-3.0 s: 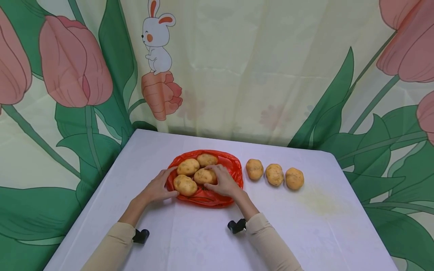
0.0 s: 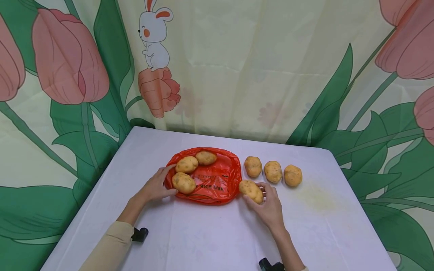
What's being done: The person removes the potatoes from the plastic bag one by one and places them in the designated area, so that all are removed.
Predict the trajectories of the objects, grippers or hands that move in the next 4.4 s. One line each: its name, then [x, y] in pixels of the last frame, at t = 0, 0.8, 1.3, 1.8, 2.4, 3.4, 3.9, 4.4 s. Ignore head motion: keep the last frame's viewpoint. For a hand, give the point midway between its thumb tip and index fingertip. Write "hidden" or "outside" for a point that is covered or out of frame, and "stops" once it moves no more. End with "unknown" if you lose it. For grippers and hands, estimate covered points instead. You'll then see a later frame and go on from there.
right hand: [253, 192] [257, 194] [256, 195] [256, 196] [252, 194] [213, 190] [196, 188] [187, 185]

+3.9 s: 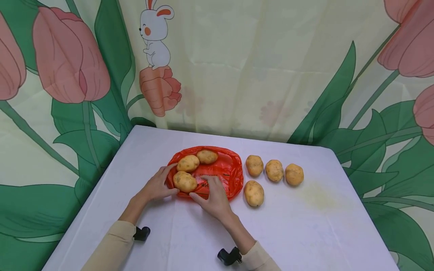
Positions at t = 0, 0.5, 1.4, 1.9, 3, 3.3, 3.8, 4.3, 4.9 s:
yellow potato: [185, 181] [185, 181] [184, 182] [188, 181] [198, 188] [203, 190] [215, 191] [230, 189] [247, 187]
right hand: [198, 186] [188, 184] [188, 183] [190, 181] [201, 191] [206, 192] [218, 193] [234, 192] [252, 190]

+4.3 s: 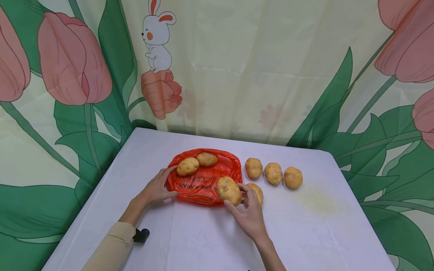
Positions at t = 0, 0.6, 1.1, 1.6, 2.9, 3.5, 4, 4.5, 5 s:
yellow potato: [229, 191] [246, 189] [257, 188] [267, 188] [277, 200] stops
right hand: [233, 194] [251, 192] [262, 191] [273, 192] [284, 200] [285, 198] [275, 190] [248, 183] [222, 179]

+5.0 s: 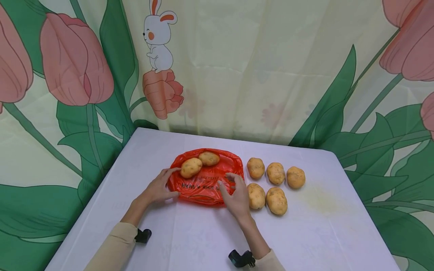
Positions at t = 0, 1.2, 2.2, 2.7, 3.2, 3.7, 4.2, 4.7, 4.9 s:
yellow potato: [191, 167] [191, 167] [190, 167] [191, 169] [191, 171] [193, 176] [196, 182] [202, 191] [205, 193]
right hand: [224, 179] [197, 172] [188, 169] [190, 170] [191, 172] [193, 176] [197, 184] [203, 194] [206, 197]

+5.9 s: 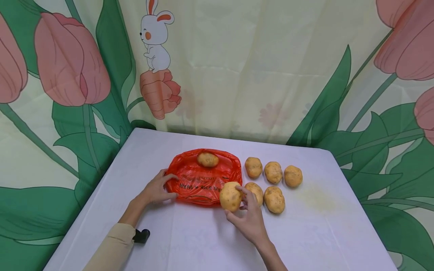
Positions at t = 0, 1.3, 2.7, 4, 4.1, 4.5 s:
yellow potato: [231, 196] [267, 189] [298, 186] [296, 202] stops
right hand: [233, 201] [269, 192] [303, 188] [301, 202] stops

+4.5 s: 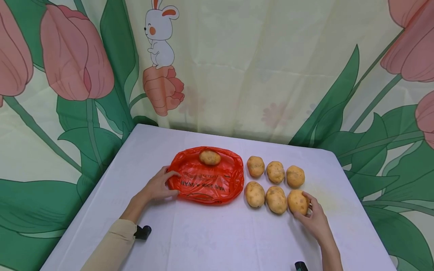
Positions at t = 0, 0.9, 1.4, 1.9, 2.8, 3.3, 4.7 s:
right hand: [303, 204] [284, 194] [261, 193] [241, 186] [223, 172] [220, 167] [212, 158]

